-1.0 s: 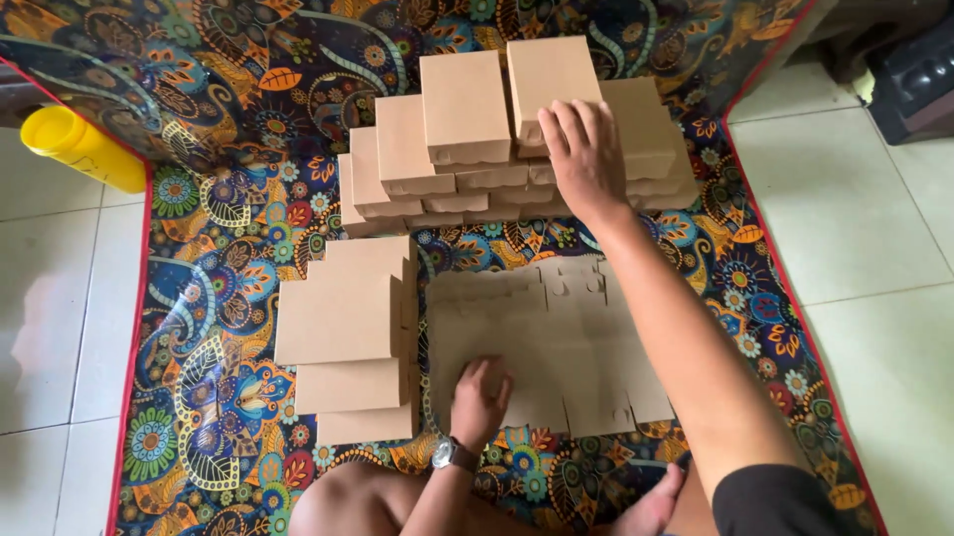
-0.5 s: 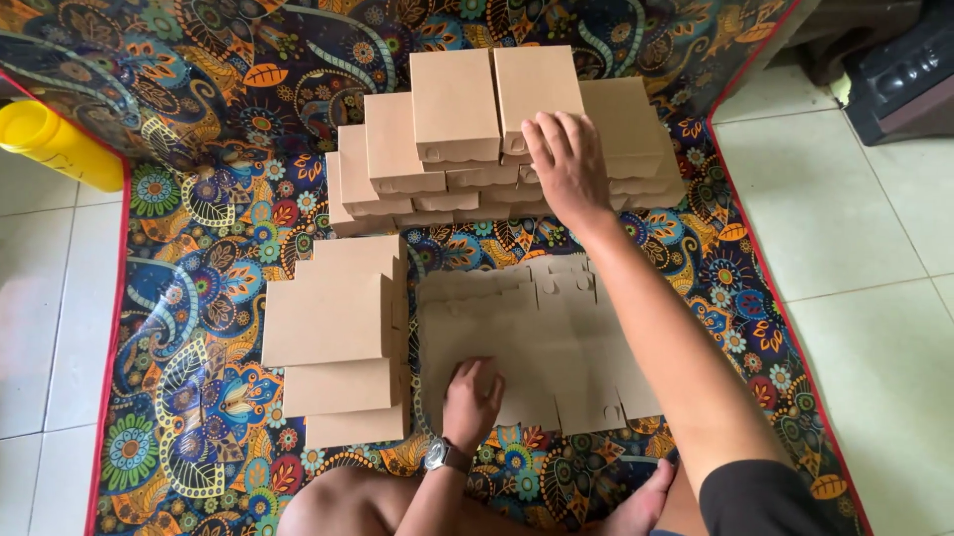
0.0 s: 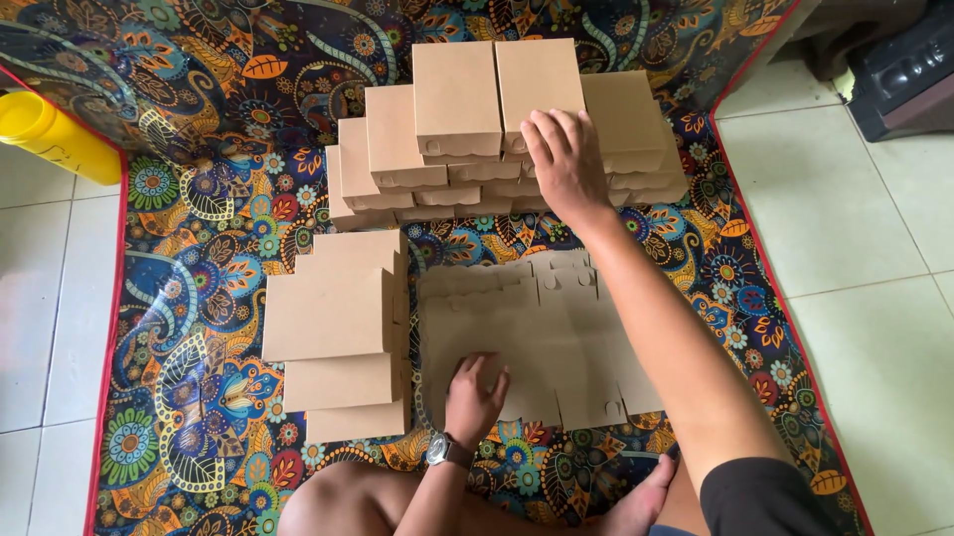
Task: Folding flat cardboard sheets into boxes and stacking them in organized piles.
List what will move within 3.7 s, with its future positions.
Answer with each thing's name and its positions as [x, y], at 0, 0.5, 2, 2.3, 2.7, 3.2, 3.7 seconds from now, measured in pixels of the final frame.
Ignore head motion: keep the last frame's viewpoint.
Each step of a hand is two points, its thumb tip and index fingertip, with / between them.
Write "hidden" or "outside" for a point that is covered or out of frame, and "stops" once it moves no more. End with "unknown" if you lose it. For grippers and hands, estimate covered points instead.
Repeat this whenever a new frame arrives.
flat die-cut cardboard sheet: [534, 342] [534, 342] [649, 411] [557, 378] [529, 358] [526, 357] [517, 351]
left hand: [504, 371]/[496, 355] [504, 371]/[498, 355] [569, 493]/[548, 444] [515, 434]/[511, 398] [460, 407]/[455, 392] [471, 405]/[466, 386] [513, 411]/[513, 403]
right hand: [532, 145]/[525, 117] [494, 152]/[480, 123] [659, 364]/[645, 357] [533, 406]/[532, 379] [595, 403]/[615, 376] [595, 395]/[601, 385] [566, 431]/[551, 408]

